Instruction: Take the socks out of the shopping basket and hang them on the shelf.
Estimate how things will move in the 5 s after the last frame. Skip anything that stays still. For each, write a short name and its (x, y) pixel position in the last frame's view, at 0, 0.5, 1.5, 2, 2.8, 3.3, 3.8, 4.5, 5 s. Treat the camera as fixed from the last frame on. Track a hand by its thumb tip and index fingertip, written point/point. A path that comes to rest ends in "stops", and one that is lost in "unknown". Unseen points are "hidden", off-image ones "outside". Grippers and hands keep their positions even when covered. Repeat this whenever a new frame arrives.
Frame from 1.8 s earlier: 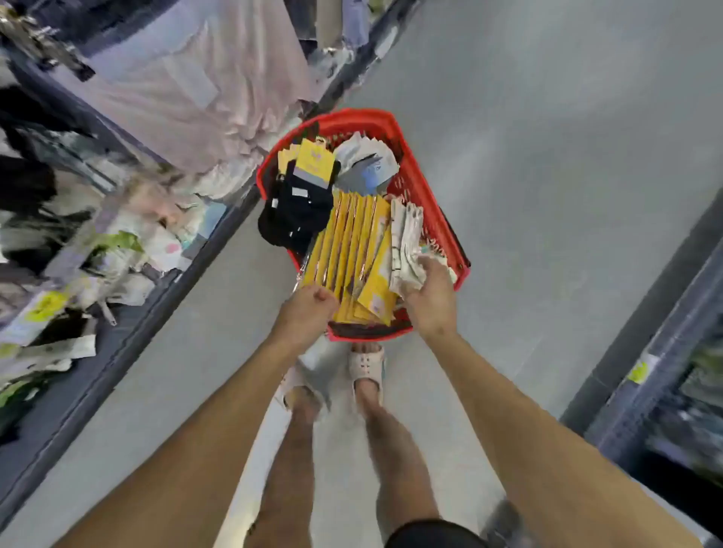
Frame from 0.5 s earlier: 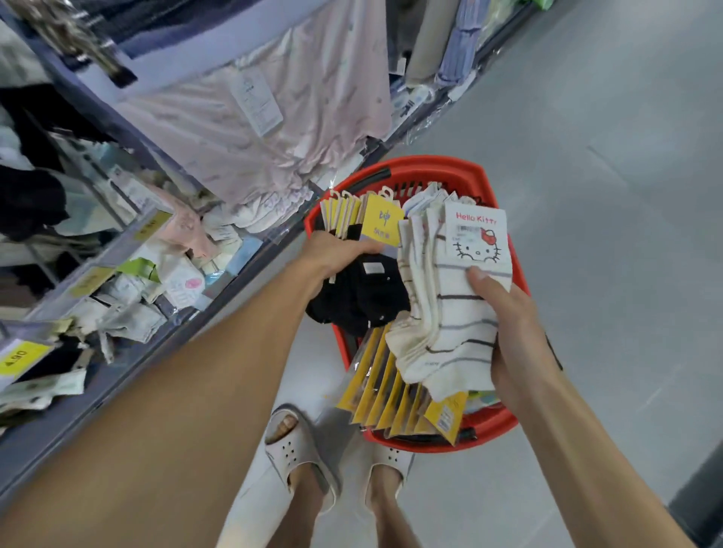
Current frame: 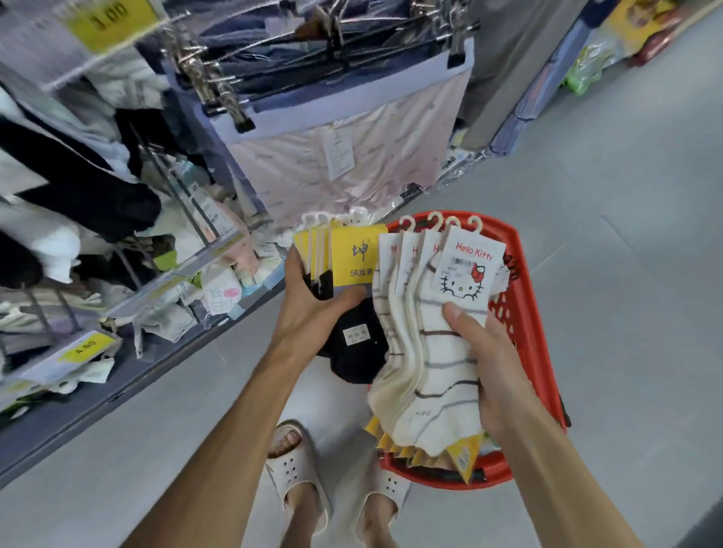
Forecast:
striped white Hello Kitty socks: (450, 339) (310, 321) (201, 304) (238, 250) (151, 70) (157, 67) (101, 32) stops
dotted white Hello Kitty socks: (393, 333) (259, 324) (168, 323) (189, 285) (200, 298) (202, 294) (202, 278) (232, 157) (169, 113)
black socks with yellow label: (359, 311) (178, 313) (16, 379) (65, 331) (66, 348) (58, 340) (62, 329) (98, 285) (46, 318)
left hand: (366, 289)/(321, 240) (199, 262)/(112, 199) (111, 254)/(47, 232) (109, 221)/(85, 191) (105, 252)/(93, 229) (86, 252)/(91, 217) (85, 241)/(93, 214) (100, 259)/(101, 234) (40, 292)/(64, 264)
right hand: (443, 307)/(430, 291) (264, 282)/(280, 252) (149, 259)/(135, 221) (177, 183)/(177, 159) (124, 35)/outside (176, 90)/(168, 86) (100, 129)/(93, 140) (164, 77)/(158, 50) unknown

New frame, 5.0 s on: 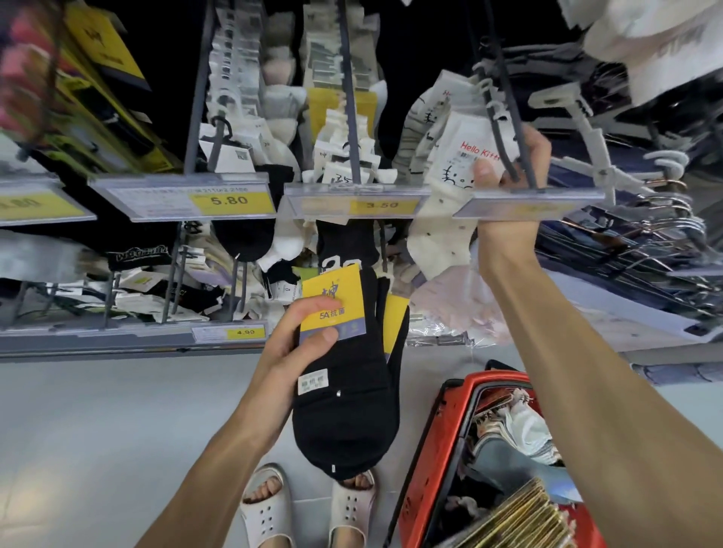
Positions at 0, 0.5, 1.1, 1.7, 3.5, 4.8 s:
dotted white Hello Kitty socks: (451, 221) (438, 163) (438, 163) hidden hidden hidden
black socks with yellow label: (343, 371) (293, 383) (60, 406) (2, 406) (21, 105) (21, 105)
black socks with yellow label: hidden hidden hidden outside outside (29, 339)
left hand: (336, 337)/(343, 310) (286, 351)/(284, 319) (28, 376)/(61, 308) outside (21, 332)/outside (13, 302)/outside

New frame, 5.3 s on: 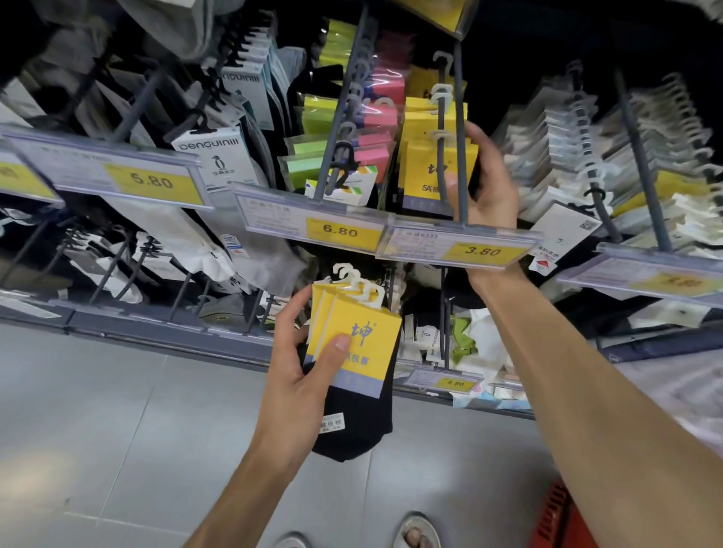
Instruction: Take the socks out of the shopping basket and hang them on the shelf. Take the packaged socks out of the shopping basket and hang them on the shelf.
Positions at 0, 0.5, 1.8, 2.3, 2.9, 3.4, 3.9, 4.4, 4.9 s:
black socks with yellow label: (438, 198) (415, 168) (415, 168) (415, 168) hidden hidden hidden hidden hidden
black socks with yellow label: (356, 379) (359, 366) (462, 216) (446, 211) (426, 195) (426, 195) (426, 195) hidden hidden
black socks with yellow label: (317, 328) (319, 325) (351, 341) (359, 343) (380, 345) (388, 358) (428, 227) hidden hidden
left hand: (344, 339)/(319, 287) (350, 332)/(316, 283) (334, 330)/(314, 285) (344, 332)/(325, 287) (363, 338)/(343, 292) (379, 332)/(373, 318) (382, 374)/(392, 370) (486, 459)/(496, 472) outside
right hand: (454, 180)/(474, 134) (438, 247)/(433, 235) (466, 207)/(476, 183) (447, 213)/(467, 175) (446, 235)/(473, 208) (402, 327)/(413, 285) (455, 226)/(456, 180) (508, 472)/(501, 433) outside

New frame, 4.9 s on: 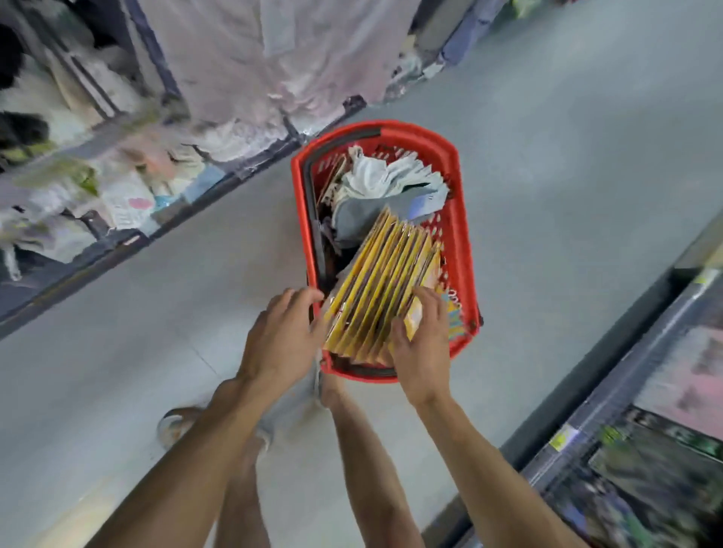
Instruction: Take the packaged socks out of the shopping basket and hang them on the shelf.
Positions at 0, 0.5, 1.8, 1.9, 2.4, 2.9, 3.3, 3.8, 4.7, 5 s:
light gray socks in yellow-white pack: (420, 288) (444, 295) hidden hidden hidden hidden hidden hidden hidden hidden
left hand: (323, 314)/(320, 295) (412, 295)/(412, 292) unknown
right hand: (398, 321)/(410, 290) (406, 282)/(426, 289) unknown

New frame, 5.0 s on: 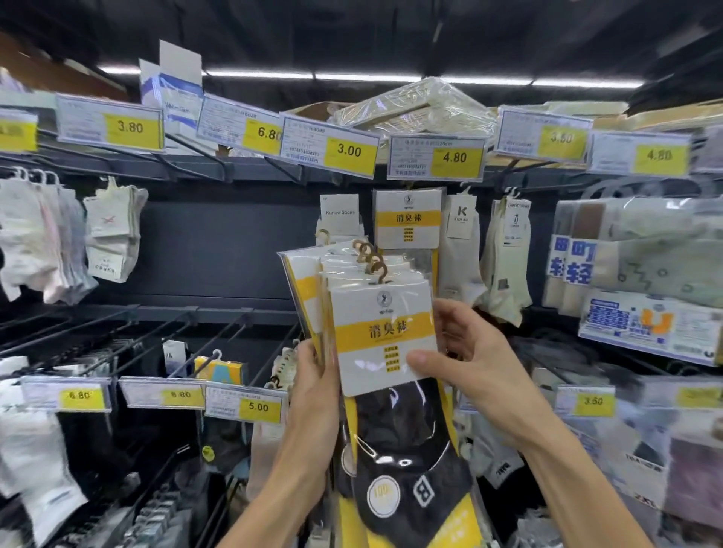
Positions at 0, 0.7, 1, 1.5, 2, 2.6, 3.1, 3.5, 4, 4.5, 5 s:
black B socks in yellow-white pack: (401, 424) (464, 316) (434, 267) (417, 238) (399, 230) (399, 230) (399, 230) hidden hidden hidden hidden
black MC socks in yellow-white pack: hidden (345, 406) (363, 408) (369, 412) (347, 404) (379, 390) (441, 281) (419, 265) (423, 256) (396, 240) hidden
dark gray B socks in yellow-white pack: hidden hidden hidden hidden hidden (303, 348) (322, 369) (329, 364) (340, 361) (332, 356) (414, 303)
left hand: (343, 332)/(345, 340) (319, 336)/(316, 328) (340, 337)/(337, 327) (341, 344)/(339, 328) (318, 337)/(317, 324) (314, 327)/(324, 324) (291, 325)/(309, 328) (292, 322)/(312, 327) (306, 323)/(323, 341) (297, 321)/(313, 347) (338, 346)/(343, 334)
right hand: (406, 355)/(417, 306) (470, 267)/(467, 255) (439, 236)/(442, 210) (425, 236)/(433, 206) (410, 266)/(404, 262) (393, 328)/(405, 302) (450, 236)/(455, 217) (426, 235)/(436, 213) (428, 225)/(444, 201) (408, 253)/(435, 223) (436, 244)/(447, 221)

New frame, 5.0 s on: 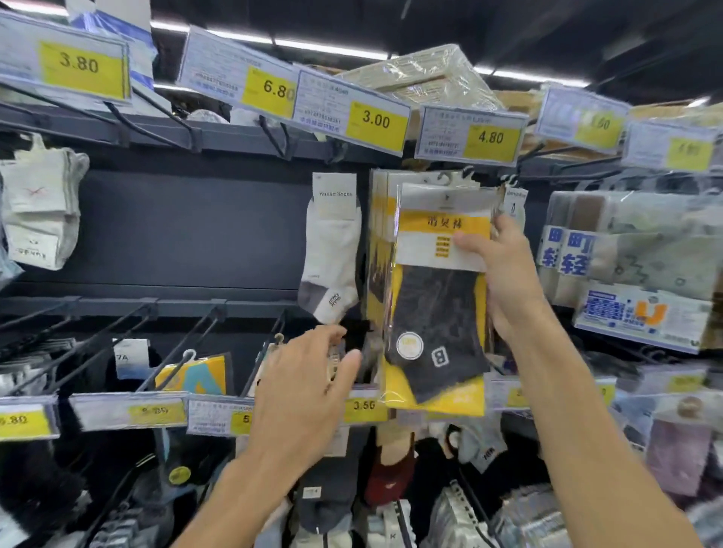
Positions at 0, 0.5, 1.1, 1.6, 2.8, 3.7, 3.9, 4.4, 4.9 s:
dark gray B socks in yellow-white pack: (441, 299) (419, 260) (412, 261) stops
white socks in blue-orange pack: hidden hidden hidden outside outside outside outside outside (184, 481)
left hand: (353, 349)/(351, 333) (363, 371)/(348, 380) (423, 447)/(429, 446) outside outside outside outside outside outside/(32, 546)
right hand: (453, 233)/(464, 208) (436, 226)/(451, 193) (483, 446)/(476, 414) outside outside outside outside outside/(215, 547) (208, 441)/(208, 437)

